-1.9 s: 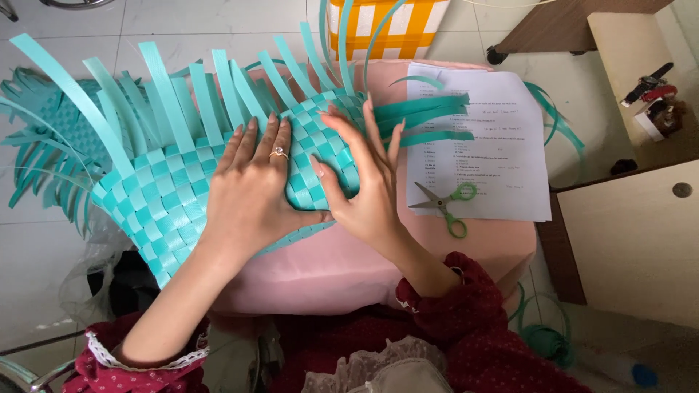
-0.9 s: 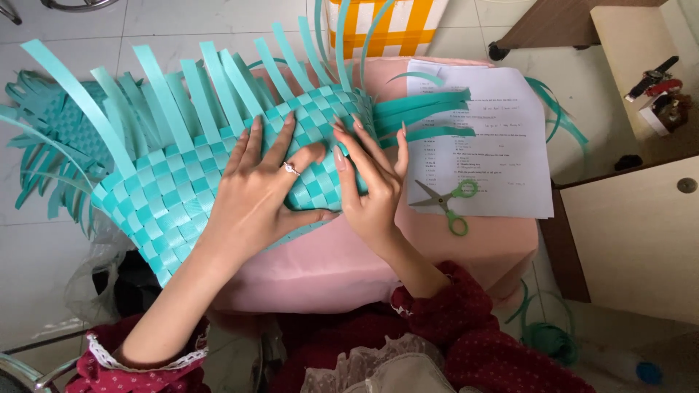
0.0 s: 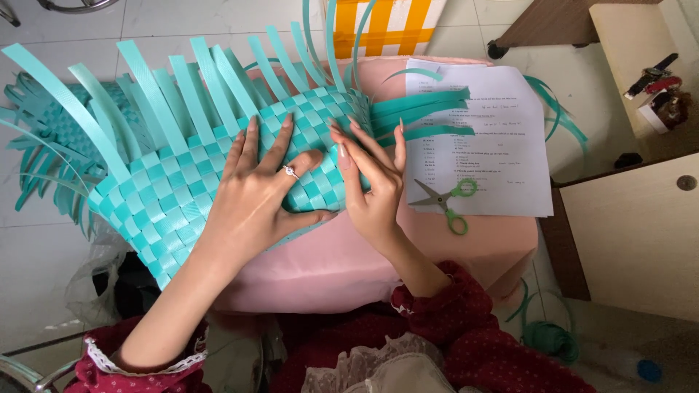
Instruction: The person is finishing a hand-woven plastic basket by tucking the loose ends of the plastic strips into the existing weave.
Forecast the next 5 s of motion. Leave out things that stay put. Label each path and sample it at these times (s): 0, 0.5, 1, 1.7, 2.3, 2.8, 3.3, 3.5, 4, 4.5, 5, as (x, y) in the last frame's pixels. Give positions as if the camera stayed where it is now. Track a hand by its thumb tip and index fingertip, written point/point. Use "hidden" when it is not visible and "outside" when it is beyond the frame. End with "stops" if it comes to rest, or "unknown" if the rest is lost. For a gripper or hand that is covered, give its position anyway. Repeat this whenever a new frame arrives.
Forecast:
teal woven plastic basket: (233, 178) (230, 178) (226, 182) (228, 182) (228, 184) (237, 186) (249, 181) stops
left hand: (335, 216)/(315, 158) (331, 218)/(315, 158) (330, 223)/(314, 157) (330, 223)/(316, 159) (331, 223)/(300, 138) (294, 106)/(251, 95) (309, 137)/(262, 128) (312, 137)/(315, 129) (317, 140)/(285, 135) (317, 143)/(316, 135) (315, 143)/(322, 131)
right hand: (343, 154)/(332, 139) (338, 148)/(325, 147) (330, 147)/(329, 165) (330, 150)/(331, 157) (327, 153)/(332, 154) (330, 158)/(340, 161) (335, 165)/(344, 141) (341, 163)/(344, 107) (339, 161)/(355, 173) (335, 164)/(347, 174) (327, 176)/(347, 92)

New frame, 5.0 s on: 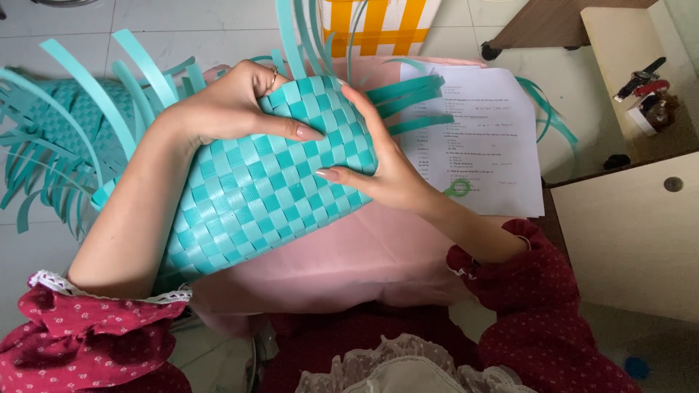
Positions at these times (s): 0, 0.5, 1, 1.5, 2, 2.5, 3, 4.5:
teal woven plastic basket: (244, 175) (238, 177) (233, 178) (229, 179) (228, 171) (230, 173) stops
left hand: (312, 139)/(319, 127) (306, 132)/(256, 117) (300, 126)/(250, 116) (299, 135)/(246, 119) (296, 123)/(268, 119) (299, 119)/(243, 106) (302, 121)/(242, 105) (301, 129)/(267, 131)
right hand: (324, 172)/(344, 88) (283, 196)/(288, 188) (278, 223)/(294, 191) (292, 176)/(309, 201) (281, 168)/(303, 183) (269, 187)/(271, 127) (279, 173)/(278, 131) (273, 179)/(285, 135)

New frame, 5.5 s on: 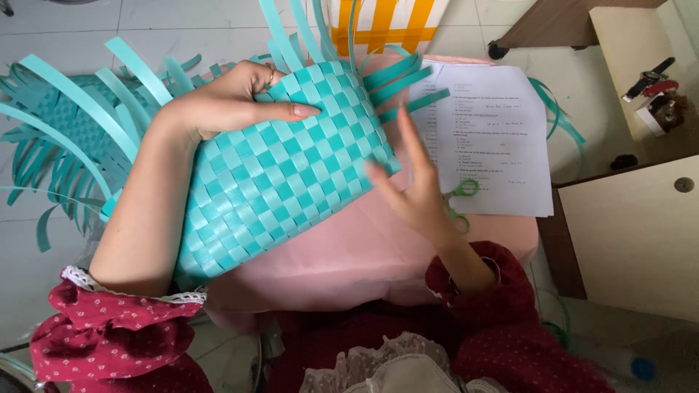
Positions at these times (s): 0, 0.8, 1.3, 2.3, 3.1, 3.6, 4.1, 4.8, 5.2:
teal woven plastic basket: (253, 166) (248, 171) (223, 218) (252, 124) (255, 127) (284, 108) (281, 108) (267, 103) (298, 110)
left hand: (308, 119)/(312, 122) (298, 142)/(279, 113) (270, 238)/(234, 219) (325, 215)/(322, 203) (333, 209)/(323, 200) (323, 191)/(299, 166) (313, 182)/(296, 165) (319, 183)/(268, 164) (328, 130)/(220, 99)
right hand: (369, 165)/(402, 109) (345, 261)/(386, 186) (362, 270)/(374, 185) (357, 256)/(369, 222) (348, 253)/(359, 224) (359, 258)/(354, 247) (335, 283)/(324, 268) (340, 278)/(336, 266) (442, 264)/(408, 251)

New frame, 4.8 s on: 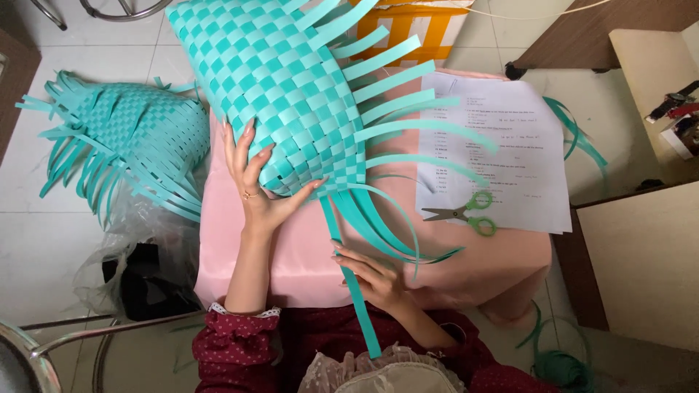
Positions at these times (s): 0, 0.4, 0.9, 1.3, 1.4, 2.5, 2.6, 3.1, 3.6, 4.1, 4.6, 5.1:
teal woven plastic basket: (275, 93) (295, 84) (257, 61) (241, 69) (241, 69) (241, 66) (243, 65) (232, 67) (203, 92) (186, 117) (243, 142) (269, 138)
left hand: (322, 174)/(270, 148) (326, 109)/(218, 63) (283, 47)/(206, 3) (296, 82)/(234, 48) (297, 84)/(234, 48) (295, 83)/(238, 56) (293, 83)/(235, 56) (283, 84)/(210, 47) (211, 129)/(98, 129) (203, 161)/(63, 131) (270, 143)/(161, 12) (270, 109)/(210, 97)
right hand: (339, 275)/(334, 262) (436, 252)/(403, 239) (365, 154)/(372, 181) (349, 169)/(360, 193) (356, 173)/(362, 194) (351, 169)/(351, 192) (346, 167)/(348, 191) (343, 159)/(343, 177) (374, 154)/(386, 165) (332, 94)/(329, 92) (358, 110)/(360, 108) (366, 115)/(379, 129)

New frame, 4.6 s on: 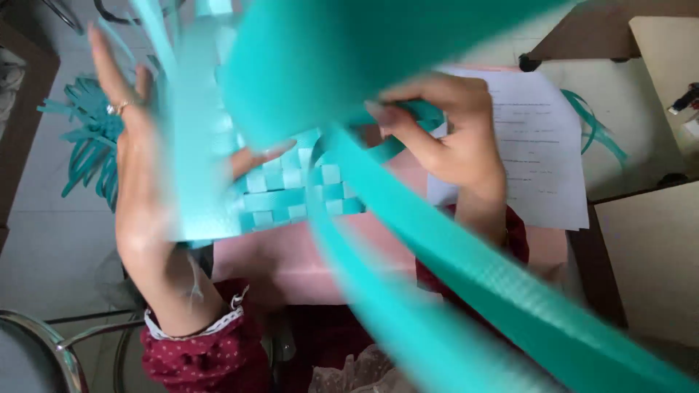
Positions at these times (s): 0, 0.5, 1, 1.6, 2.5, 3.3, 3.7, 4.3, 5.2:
teal woven plastic basket: (257, 147) (283, 143) (293, 125) (285, 117) (339, 92) (356, 101) (360, 101) (358, 92) (360, 87)
left hand: (284, 147)/(175, 18) (284, 113)/(224, 102) (318, 102)/(199, 65) (314, 101)/(224, 51) (357, 70)/(259, 9) (379, 83)/(296, 17) (381, 85)/(297, 12) (373, 64)/(295, 24) (376, 67)/(288, 5)
right hand: (372, 112)/(375, 110) (381, 118)/(395, 131) (406, 99)/(431, 146) (389, 100)/(431, 110) (434, 69)/(462, 61) (465, 72)/(475, 46) (447, 93)/(457, 72) (428, 82)/(453, 91) (371, 134)/(390, 95)

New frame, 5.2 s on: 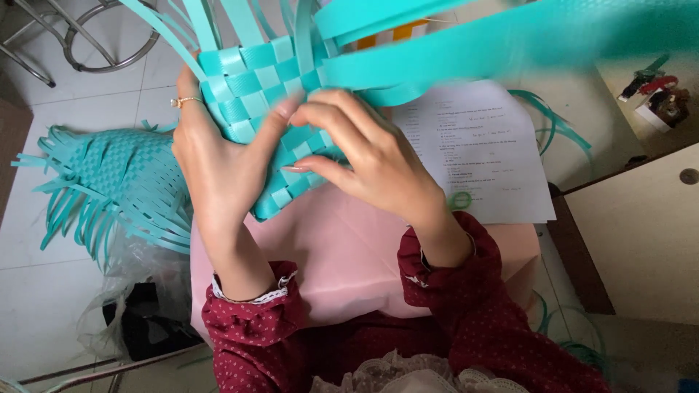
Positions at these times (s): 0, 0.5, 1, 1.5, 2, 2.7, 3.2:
teal woven plastic basket: (275, 120) (283, 118) (323, 127) (320, 128) (338, 121) (323, 137) (308, 144)
left hand: (289, 101)/(199, 55) (285, 87)/(195, 60) (323, 109)/(231, 65) (320, 99)/(245, 51) (331, 103)/(245, 56) (323, 103)/(225, 56) (321, 122)/(201, 82)
right hand: (292, 161)/(299, 126) (314, 122)/(313, 124) (299, 164)/(301, 167) (332, 156)/(324, 130) (275, 231)/(284, 225) (400, 140)/(411, 129) (402, 154)/(408, 179)

